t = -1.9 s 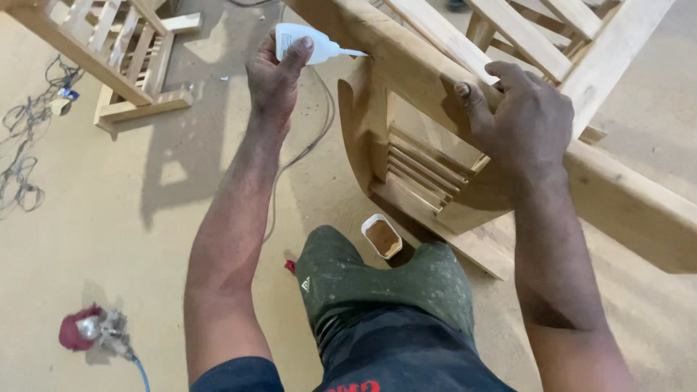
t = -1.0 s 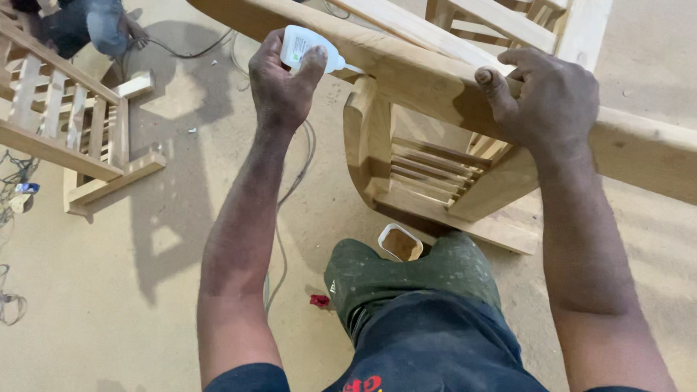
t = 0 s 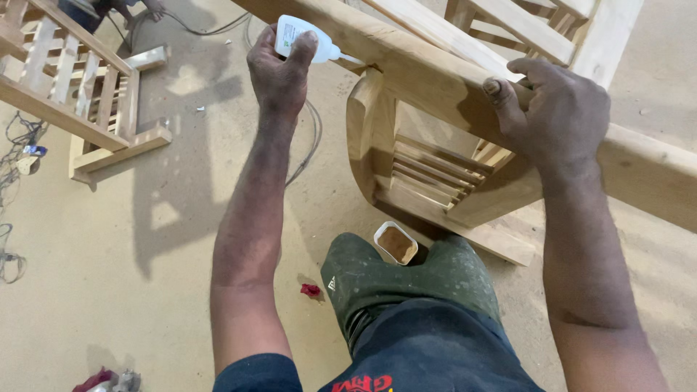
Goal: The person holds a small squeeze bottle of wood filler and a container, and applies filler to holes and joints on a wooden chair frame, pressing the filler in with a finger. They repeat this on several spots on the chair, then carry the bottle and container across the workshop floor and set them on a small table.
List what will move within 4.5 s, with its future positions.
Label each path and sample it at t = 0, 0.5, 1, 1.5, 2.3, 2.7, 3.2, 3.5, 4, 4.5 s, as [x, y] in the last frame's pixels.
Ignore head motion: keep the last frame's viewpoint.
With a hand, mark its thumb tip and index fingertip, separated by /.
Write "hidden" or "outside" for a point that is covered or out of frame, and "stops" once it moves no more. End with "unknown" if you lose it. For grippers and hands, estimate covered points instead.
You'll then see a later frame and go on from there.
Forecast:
small white squeeze bottle: [307, 40] [293, 42] [307, 28] [301, 33] [310, 30] [331, 30] [319, 35] [301, 47] [300, 178] [330, 270]
left hand: [313, 27]/[303, 18] [291, 32]/[292, 24] [311, 27]/[301, 13] [310, 35]/[299, 20] [319, 27]/[308, 11] [340, 31]/[324, 9] [328, 36]/[313, 17] [309, 46]/[293, 28] [294, 179]/[301, 166] [344, 263]/[330, 248]
right hand: [495, 87]/[515, 74] [496, 83]/[513, 72] [499, 88]/[517, 71] [499, 85]/[517, 69] [501, 85]/[521, 70] [499, 85]/[518, 69] [499, 85]/[518, 71] [498, 86]/[519, 72] [482, 180]/[483, 166] [377, 257]/[377, 252]

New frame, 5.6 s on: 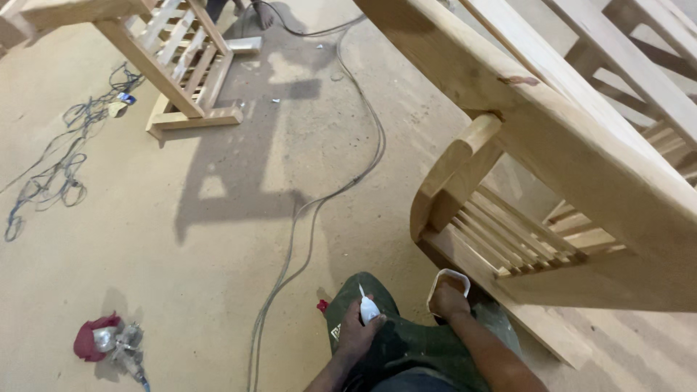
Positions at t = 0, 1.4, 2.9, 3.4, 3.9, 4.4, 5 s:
small white squeeze bottle: [368, 309] [386, 308] stops
white tub of brown filler: [449, 291] [456, 304] stops
left hand: [385, 315]/[371, 293] [405, 311]/[390, 288] [405, 308]/[392, 288] stops
right hand: [425, 290]/[431, 289] [500, 143]/[507, 130] [474, 199]/[504, 137] [490, 197]/[552, 139] [483, 200]/[537, 130] [477, 189]/[540, 121] [484, 189]/[545, 141]

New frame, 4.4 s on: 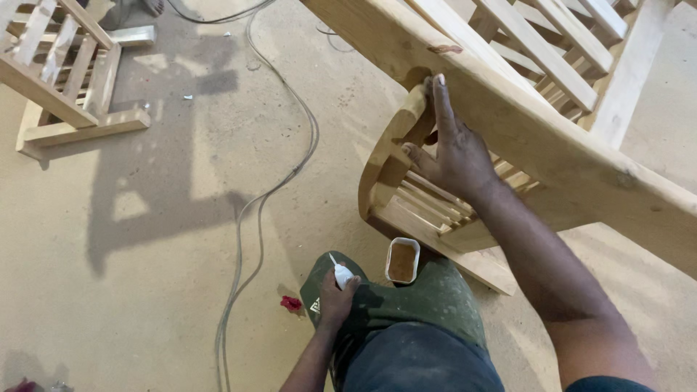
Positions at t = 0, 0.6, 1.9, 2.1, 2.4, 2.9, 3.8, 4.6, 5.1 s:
right hand: [404, 148]/[445, 76] [409, 148]/[452, 93] [420, 152]/[467, 108] [412, 148]/[450, 97] [419, 163]/[454, 116] [409, 162]/[444, 104] [419, 142]/[415, 68] [415, 151]/[459, 109] [417, 141]/[453, 89]

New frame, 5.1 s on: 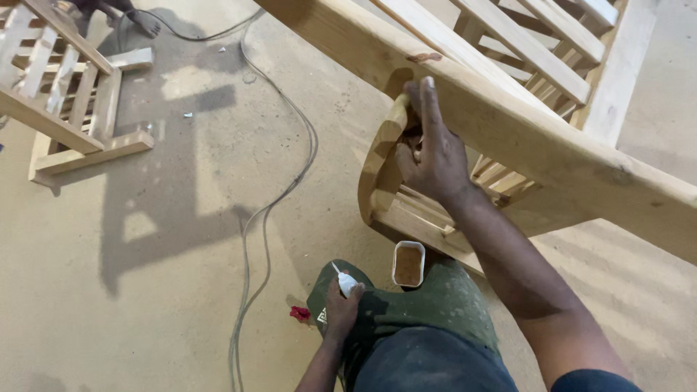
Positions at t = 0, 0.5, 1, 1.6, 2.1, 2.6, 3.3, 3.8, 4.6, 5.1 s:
small white squeeze bottle: [346, 284] [345, 282] [347, 284] [348, 284] [345, 284] [344, 285] [331, 238] [318, 108] [349, 79] [348, 75]
left hand: [363, 280]/[348, 268] [363, 279]/[347, 266] [364, 280]/[348, 267] [364, 281]/[348, 268] [362, 281]/[347, 269] [361, 282]/[346, 270] [335, 235]/[329, 224] [308, 115]/[303, 103] [352, 80]/[340, 64] [353, 75]/[340, 59]
right hand: [406, 143]/[435, 89] [396, 145]/[426, 82] [405, 149]/[442, 106] [404, 159]/[433, 108] [404, 143]/[396, 71] [396, 167]/[429, 120] [534, 122]/[546, 93] [538, 92]/[560, 66] [529, 99]/[553, 76] [528, 100]/[552, 76]

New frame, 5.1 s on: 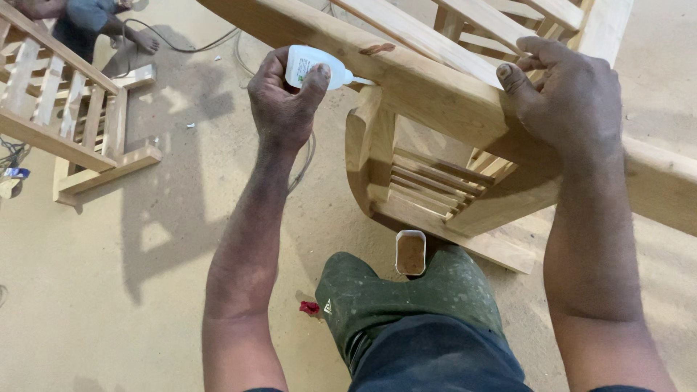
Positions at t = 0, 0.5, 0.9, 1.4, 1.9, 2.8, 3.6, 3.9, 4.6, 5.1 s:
small white squeeze bottle: [317, 69] [308, 68] [303, 69] [302, 72] [307, 71] [305, 73] [294, 169] [333, 253] [342, 281] [340, 277]
left hand: [320, 68]/[308, 53] [312, 66]/[300, 53] [306, 66]/[294, 53] [305, 68]/[293, 57] [309, 69]/[297, 56] [308, 71]/[295, 58] [285, 171]/[295, 162] [329, 253]/[331, 244] [342, 279]/[338, 271] [340, 272]/[337, 266]
right hand: [501, 74]/[524, 47] [506, 75]/[526, 44] [500, 72]/[524, 47] [499, 71]/[524, 43] [500, 75]/[526, 47] [503, 77]/[528, 52] [555, 157]/[559, 134] [398, 244]/[400, 238] [402, 263]/[407, 260] [388, 258]/[393, 257]

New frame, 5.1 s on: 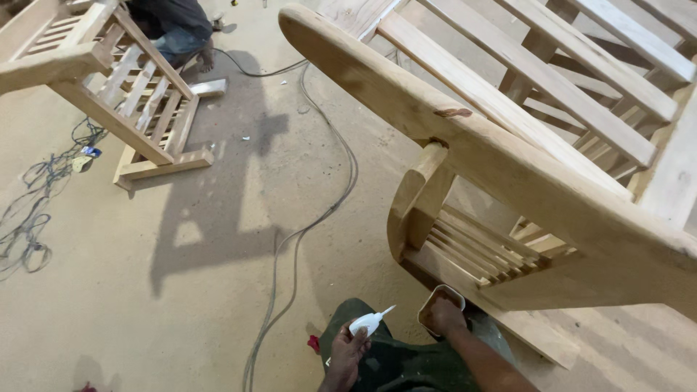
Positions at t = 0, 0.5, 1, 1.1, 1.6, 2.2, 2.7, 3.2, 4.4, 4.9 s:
small white squeeze bottle: [366, 324] [383, 314] stops
left hand: [367, 319]/[365, 311] [384, 309]/[383, 301] stops
right hand: [420, 316]/[425, 315] [470, 267]/[469, 258] [462, 104]/[464, 95] [459, 102]/[462, 94] [472, 146]/[462, 102] [466, 144]/[456, 94] [476, 149]/[467, 99] [438, 143]/[445, 89] [437, 132]/[447, 84] [426, 154]/[429, 106]

